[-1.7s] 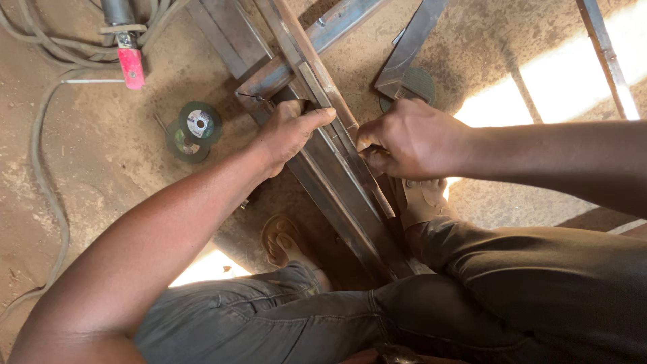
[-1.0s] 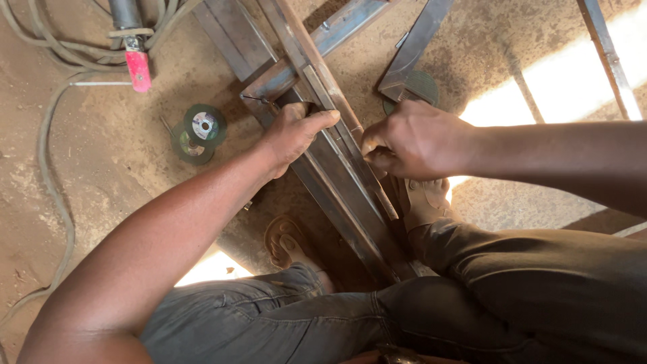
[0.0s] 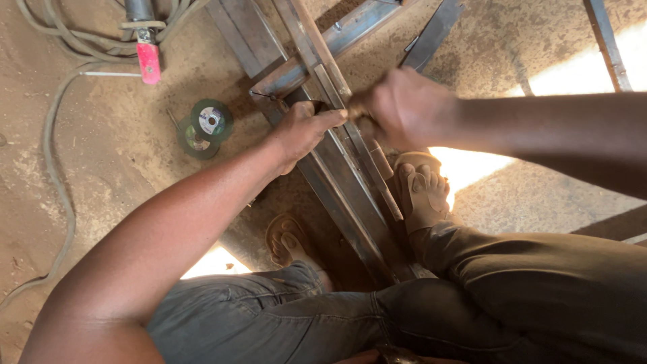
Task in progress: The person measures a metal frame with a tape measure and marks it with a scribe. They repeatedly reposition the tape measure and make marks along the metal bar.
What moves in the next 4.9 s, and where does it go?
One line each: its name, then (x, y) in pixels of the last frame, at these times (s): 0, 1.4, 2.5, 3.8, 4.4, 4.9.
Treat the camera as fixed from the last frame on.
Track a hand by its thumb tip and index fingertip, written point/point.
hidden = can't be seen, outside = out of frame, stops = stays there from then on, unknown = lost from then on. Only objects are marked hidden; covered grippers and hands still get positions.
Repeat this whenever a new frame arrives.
thin metal straightedge bar: (359, 143) (302, 191) (317, 192) stops
blue and white tape measure: hidden (201, 192) (201, 192) (248, 191) (347, 112) (278, 129)
left hand: (347, 114)/(320, 115) (314, 178)/(294, 195) (300, 168)/(282, 173) (251, 189)/(300, 125) (384, 118)/(388, 53) (298, 150)/(296, 118)
right hand: (362, 109)/(349, 115) (427, 90)/(425, 87) (435, 99)/(428, 100) (389, 138)/(366, 149) (400, 62)/(384, 68) outside

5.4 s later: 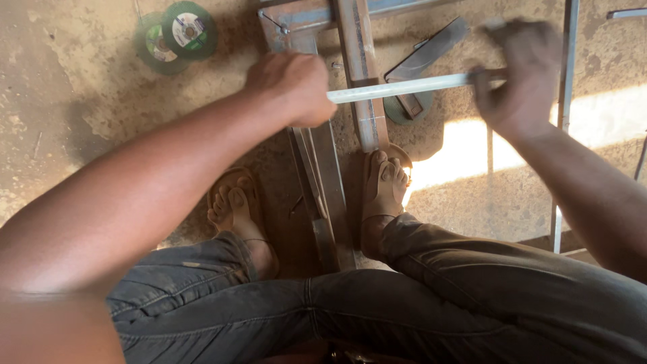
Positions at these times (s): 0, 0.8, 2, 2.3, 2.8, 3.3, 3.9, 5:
blue and white tape measure: (336, 97) (334, 89) (341, 86) (355, 86) (361, 84) (363, 83) (366, 82) (369, 83)
left hand: (302, 106)/(299, 107) (296, 99)/(294, 93) (339, 93)/(306, 92) (316, 100)/(306, 104) (315, 98)/(305, 107) (322, 96)/(308, 105) (325, 96)/(312, 108) (324, 95)/(310, 112)
right hand: (470, 59)/(486, 31) (433, 87)/(457, 66) (407, 89)/(428, 71) (412, 89)/(429, 71) (412, 88)/(430, 71) (412, 88)/(430, 73) (415, 87)/(428, 70) (435, 57)/(416, 50)

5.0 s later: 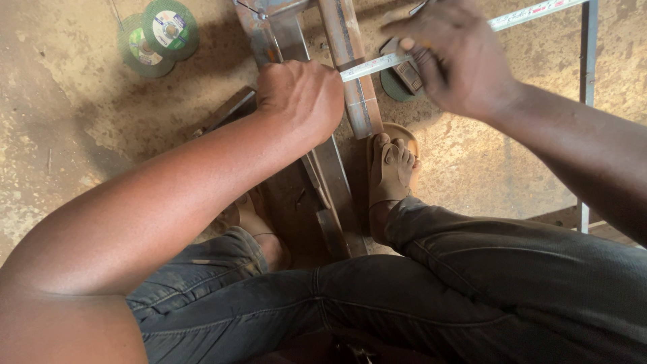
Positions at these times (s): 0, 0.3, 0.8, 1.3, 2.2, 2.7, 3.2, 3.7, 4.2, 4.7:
blue and white tape measure: (348, 75) (348, 73) (345, 75) (347, 75) (350, 78) (352, 76) (352, 76) (353, 90) stops
small white chalk scribe: hidden (365, 77) (372, 68) (372, 73) (365, 73) (388, 56) hidden hidden hidden hidden
left hand: (309, 91)/(297, 111) (307, 100)/(299, 111) (304, 99)/(297, 108) (309, 99)/(298, 109) (309, 107)/(295, 107) (310, 106)/(296, 106) (309, 97)/(298, 110) (311, 116)/(304, 118) (316, 117)/(308, 121) (312, 114)/(302, 123)
right hand: (415, 36)/(393, 33) (381, 76)/(376, 67) (377, 74)/(379, 68) (375, 77)/(374, 70) (368, 75)/(369, 64) (385, 55)/(377, 54) (408, 54)/(403, 43) (400, 71)/(401, 62) (400, 78)/(401, 65) (402, 77)/(404, 64)

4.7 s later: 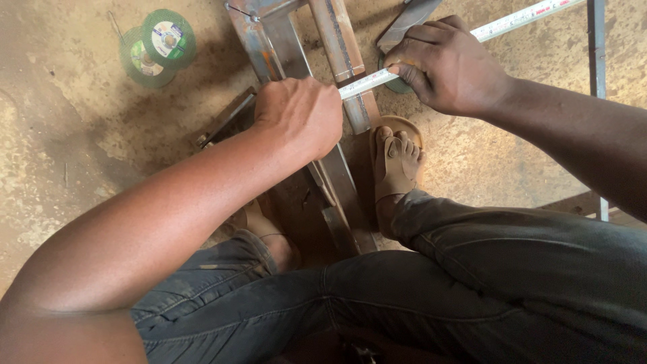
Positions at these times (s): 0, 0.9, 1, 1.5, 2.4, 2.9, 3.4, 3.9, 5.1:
blue and white tape measure: (347, 92) (346, 94) (347, 93) (346, 93) (348, 93) (347, 94) (350, 96) (350, 95) (213, 129)
small white chalk scribe: hidden hidden hidden (364, 93) (370, 90) (367, 87) (372, 65) (374, 60) (384, 66)
left hand: (306, 118)/(297, 127) (307, 120)/(298, 128) (307, 119)/(299, 128) (312, 121)/(303, 129) (310, 120)/(301, 128) (312, 121)/(304, 125) (310, 120)/(302, 123) (314, 116)/(304, 124) (242, 117)/(219, 101)
right hand: (394, 73)/(396, 59) (405, 49)/(398, 40) (411, 42)/(393, 34) (378, 92)/(372, 82) (382, 92)/(372, 82) (376, 89)/(368, 77) (392, 59)/(386, 57) (390, 57)/(388, 49) (398, 65)/(400, 68)

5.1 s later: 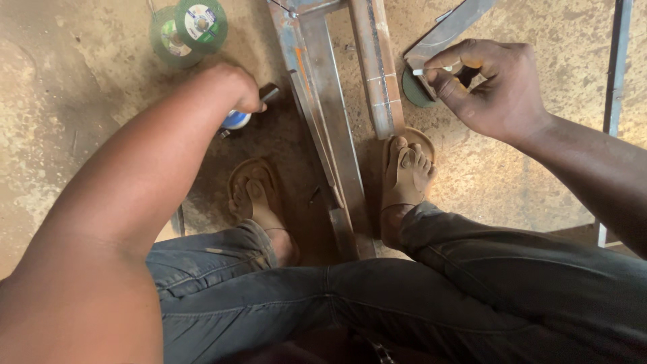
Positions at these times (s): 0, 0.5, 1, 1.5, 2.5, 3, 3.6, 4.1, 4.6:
thin metal straightedge bar: (315, 140) (320, 141) (362, 118) (369, 132) (360, 128) stops
blue and white tape measure: (236, 118) (249, 121) stops
small white chalk scribe: (421, 72) (423, 74) (430, 86) (446, 159) hidden hidden hidden hidden (384, 84)
left hand: (265, 109)/(242, 92) (317, 105)/(307, 113) (368, 67)/(362, 83) (370, 66)/(352, 87) (370, 67)/(361, 81) (373, 69)/(361, 86) (363, 66)/(327, 45) (359, 66)/(355, 60) (359, 63)/(353, 56)
right hand: (435, 73)/(436, 75) (440, 74)/(436, 74) (453, 91)/(442, 81) (414, 175)/(404, 172) (385, 204)/(390, 205) (385, 203)/(393, 207) (385, 204)/(396, 207) (389, 191)/(389, 196) (415, 82)/(404, 79)

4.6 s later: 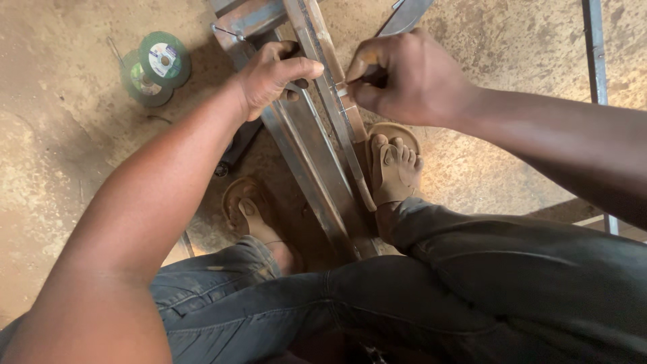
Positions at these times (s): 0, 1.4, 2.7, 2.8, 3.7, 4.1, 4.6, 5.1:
thin metal straightedge bar: (339, 126) (340, 130) (339, 129) (339, 130) (348, 138) (306, 125) (281, 147) (286, 139)
small white chalk scribe: (343, 86) hidden hidden hidden (390, 64) (397, 79) hidden hidden
left hand: (316, 70)/(314, 63) (317, 70)/(317, 70) (319, 74)/(319, 72) (320, 73)/(316, 74) (328, 63)/(296, 97) (272, 46)/(272, 68) (268, 68)/(261, 84) (274, 72)/(263, 77)
right hand: (372, 79)/(362, 78) (341, 78)/(346, 71) (342, 89)/(345, 86) (349, 118)/(353, 116) (399, 54)/(403, 60) (412, 74)/(412, 74) (410, 81)/(396, 84) (352, 162)/(357, 140)

